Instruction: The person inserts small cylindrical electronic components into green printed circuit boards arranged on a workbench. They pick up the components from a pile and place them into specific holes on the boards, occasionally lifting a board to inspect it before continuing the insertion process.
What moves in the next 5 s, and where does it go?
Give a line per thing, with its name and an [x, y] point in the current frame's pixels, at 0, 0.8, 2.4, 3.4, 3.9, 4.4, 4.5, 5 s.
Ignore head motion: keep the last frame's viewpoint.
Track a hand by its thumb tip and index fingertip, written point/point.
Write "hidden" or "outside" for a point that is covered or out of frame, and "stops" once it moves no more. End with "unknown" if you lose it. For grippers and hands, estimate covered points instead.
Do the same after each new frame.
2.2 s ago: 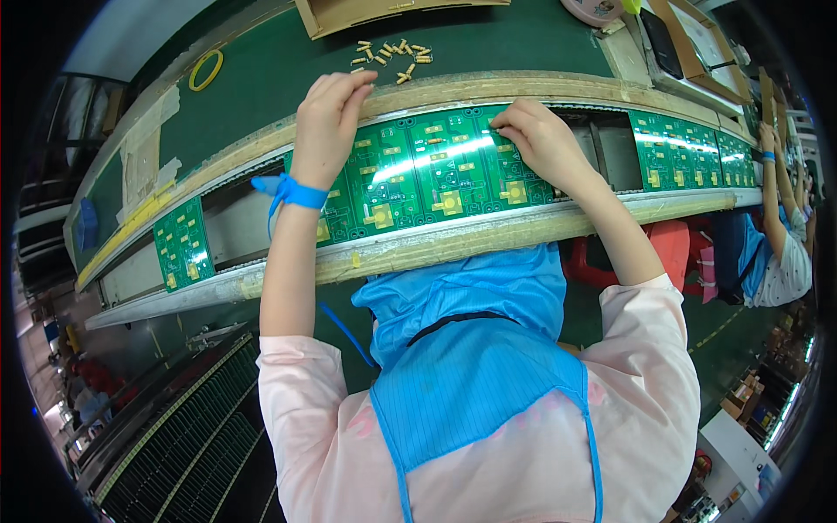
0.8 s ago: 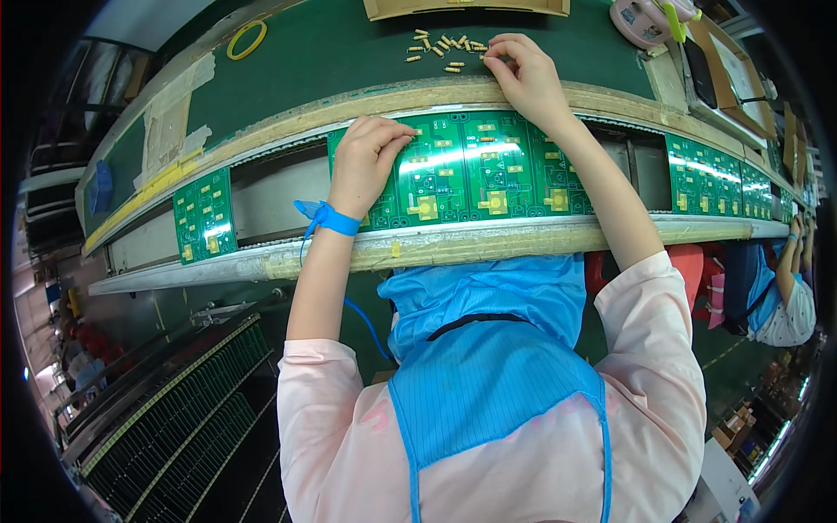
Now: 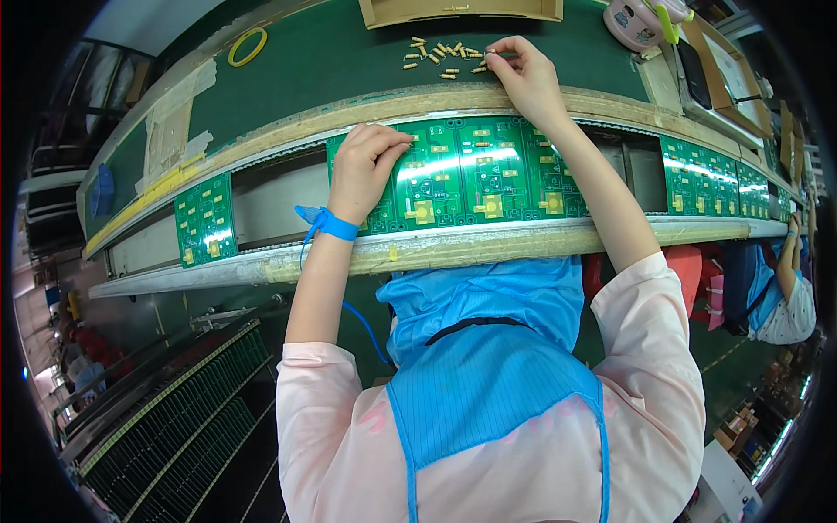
green circuit board panel: [460, 170] [460, 170] [460, 170] [460, 170] [460, 170] [460, 170] [462, 171] [557, 168]
small beige cylindrical component: [489, 54] [552, 113] [505, 154] [509, 160] [509, 160] [509, 160] [509, 160] hidden
small beige cylindrical component: hidden [411, 57] [408, 60] [436, 157] [446, 164] [440, 162] [440, 162] hidden
small beige cylindrical component: hidden hidden [484, 61] [473, 54] [472, 56] [473, 58] [474, 57] [497, 45]
left hand: [405, 147]/[408, 140] [410, 154]/[418, 143] [402, 71]/[404, 61] [432, 163]/[436, 151] [436, 168]/[446, 158] [416, 188]/[426, 136] [389, 203]/[389, 121] [464, 157]/[468, 97]
right hand: [493, 56]/[490, 50] [560, 121]/[543, 112] [514, 159]/[511, 150] [474, 58]/[481, 44] [469, 61]/[475, 51] [476, 57]/[479, 52] [478, 54]/[480, 50] [511, 57]/[503, 47]

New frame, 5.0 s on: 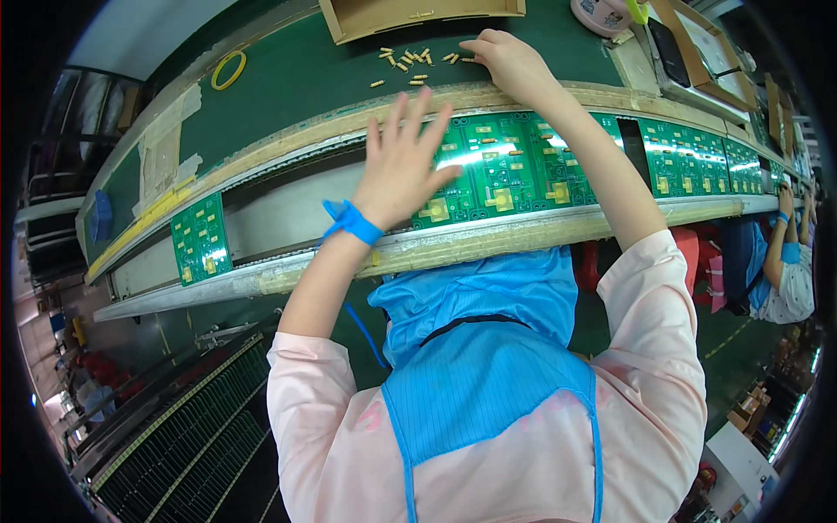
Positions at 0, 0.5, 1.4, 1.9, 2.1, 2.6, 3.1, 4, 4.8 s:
small beige cylindrical component: [462, 46] [451, 139] [447, 148] [446, 149] [444, 157] stops
small beige cylindrical component: [377, 84] [386, 87] [378, 83] [373, 81] [373, 81] [373, 78] [373, 83] [419, 140] [420, 147]
left hand: [439, 160]/[437, 100] [384, 89]/[383, 84] [379, 100]/[375, 100] [372, 102]/[373, 93] [370, 99]/[371, 90] [371, 95]/[374, 78] [368, 86]/[369, 80] [409, 149]/[412, 138] [413, 152]/[417, 143]
right hand: [478, 56]/[469, 48] [462, 144]/[454, 136] [459, 152]/[452, 143] [458, 156]/[451, 147] [454, 162]/[448, 154] [458, 162]/[455, 159] stops

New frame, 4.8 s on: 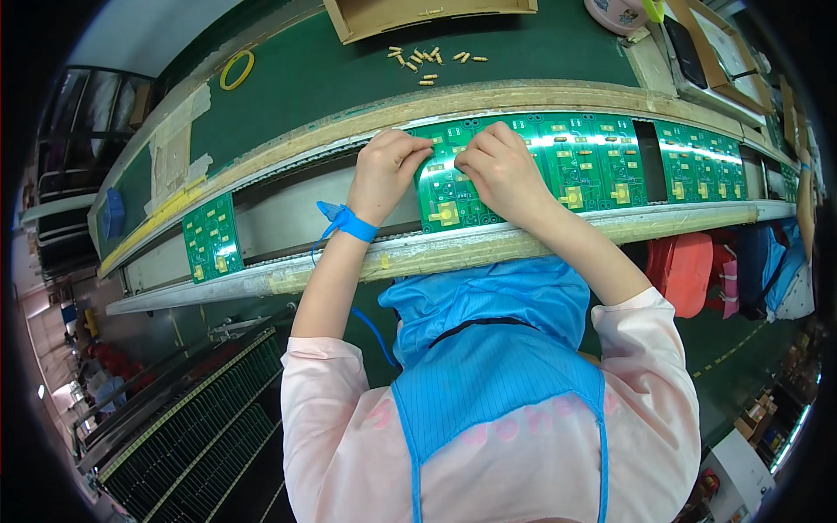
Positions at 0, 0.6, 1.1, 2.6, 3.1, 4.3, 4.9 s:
green circuit board panel: [545, 163] [545, 163] [561, 162] [695, 162] stops
green circuit board panel: hidden hidden hidden [255, 222] [406, 186] [416, 183] [416, 183]
small beige cylindrical component: [456, 165] [457, 163] [483, 160] hidden hidden hidden hidden
small beige cylindrical component: [432, 148] [434, 155] [455, 150] hidden hidden hidden hidden
small beige cylindrical component: [480, 59] [480, 59] [480, 59] [480, 59] [480, 59] [484, 59] [523, 143]
small beige cylindrical component: hidden hidden hidden hidden [424, 83] [429, 80] [488, 121]
left hand: [425, 153]/[429, 143] [424, 160]/[433, 151] [385, 153]/[387, 140] [311, 210]/[285, 197] [423, 200]/[397, 155] [426, 93]/[428, 84] [482, 128]/[485, 122]
right hand: [469, 169]/[463, 164] [468, 169]/[466, 163] [427, 244]/[432, 227] [597, 188]/[593, 178] [515, 164]/[536, 135] [492, 66]/[486, 58] [534, 146]/[526, 144]

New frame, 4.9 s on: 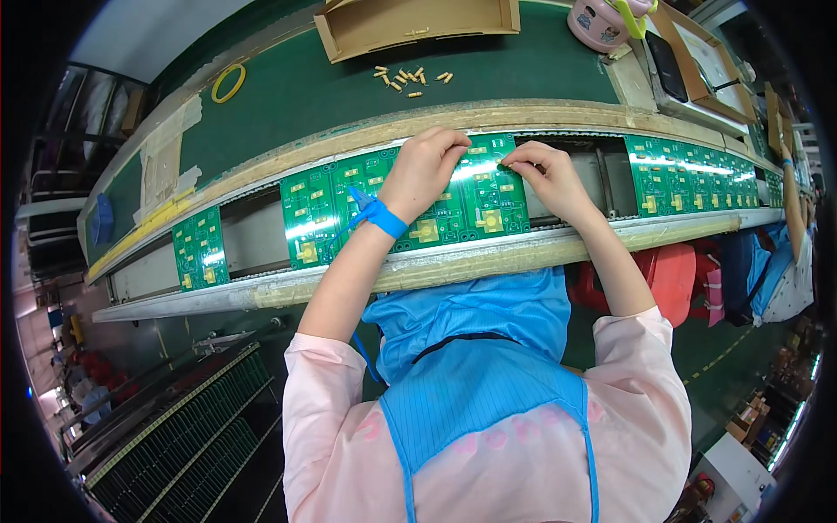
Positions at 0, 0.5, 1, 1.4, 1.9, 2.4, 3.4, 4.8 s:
small beige cylindrical component: [468, 141] [468, 149] [471, 150] [472, 151] [476, 151] [477, 151] [486, 162] hidden
small beige cylindrical component: hidden hidden hidden hidden hidden [448, 79] [447, 84] [482, 169]
left hand: [463, 148]/[466, 141] [465, 153]/[464, 144] [464, 156]/[467, 147] [465, 157]/[467, 150] [466, 159]/[469, 151] [469, 159]/[470, 153] [481, 165]/[483, 160] [394, 97]/[399, 86]
right hand: [514, 165]/[505, 162] [513, 173]/[506, 168] [511, 174]/[509, 168] [512, 174]/[509, 170] [515, 167]/[514, 164] [514, 174]/[511, 169] [456, 81]/[454, 77] [495, 170]/[488, 163]

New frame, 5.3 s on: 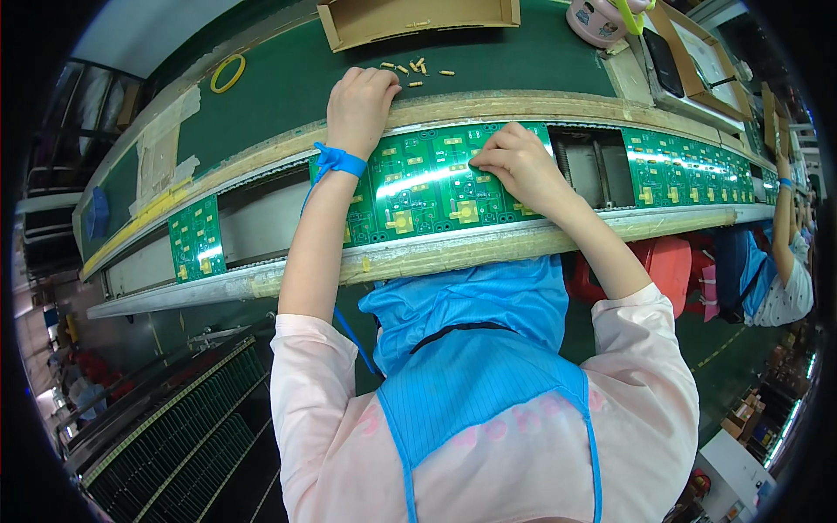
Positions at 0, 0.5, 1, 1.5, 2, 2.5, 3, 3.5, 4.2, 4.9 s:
green circuit board panel: [438, 180] [438, 180] [438, 180] [438, 180] [440, 179] [500, 173] stops
small beige cylindrical component: [398, 88] [455, 140] [456, 144] [460, 155] [454, 154] hidden hidden hidden hidden hidden
small beige cylindrical component: [447, 72] [447, 72] [442, 71] [447, 70] [479, 94] [483, 159] [480, 162] [475, 164] [478, 164] hidden
small beige cylindrical component: hidden hidden hidden hidden [378, 86] [387, 88] [383, 93] [377, 95] [377, 138] [391, 153]
left hand: [397, 88]/[395, 83] [445, 142]/[451, 131] [446, 153]/[450, 143] [455, 160]/[457, 153] [395, 207]/[383, 126] [397, 102]/[384, 73] [383, 94]/[380, 90] [372, 104]/[377, 90] [365, 140]/[376, 135] [379, 165]/[383, 152]
right hand: [486, 167]/[481, 159] [480, 155]/[479, 146] [444, 75]/[443, 68] [450, 72]/[451, 69] [487, 98]/[475, 94] [495, 161]/[491, 158] [490, 165]/[485, 158] [484, 167]/[483, 163] [493, 163]/[486, 159] [432, 74]/[431, 68]

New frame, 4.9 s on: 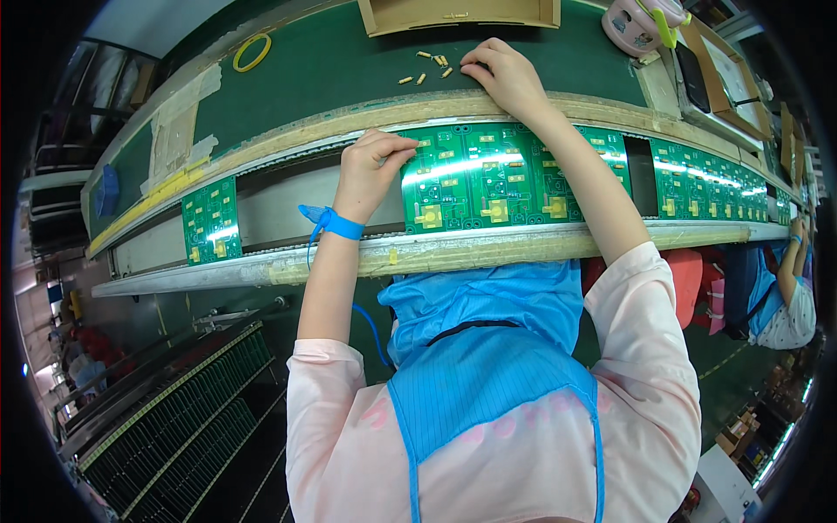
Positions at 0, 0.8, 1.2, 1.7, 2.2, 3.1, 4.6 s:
small beige cylindrical component: [463, 69] [496, 67] [491, 115] [485, 140] [486, 142] [483, 149] [483, 157]
small beige cylindrical component: [405, 80] [405, 80] [405, 80] [407, 79] [405, 74] [446, 158] [452, 165]
left hand: [408, 155]/[413, 142] [421, 160]/[426, 151] [422, 159]/[424, 155] [401, 89]/[408, 76] [398, 84]/[404, 74] [437, 165]/[442, 153] [436, 181]/[448, 156]
right hand: [466, 67]/[465, 60] [500, 65]/[496, 58] [500, 114]/[491, 109] [499, 144]/[493, 140] [498, 150]/[492, 142] [488, 152]/[487, 148] [485, 170]/[482, 160]

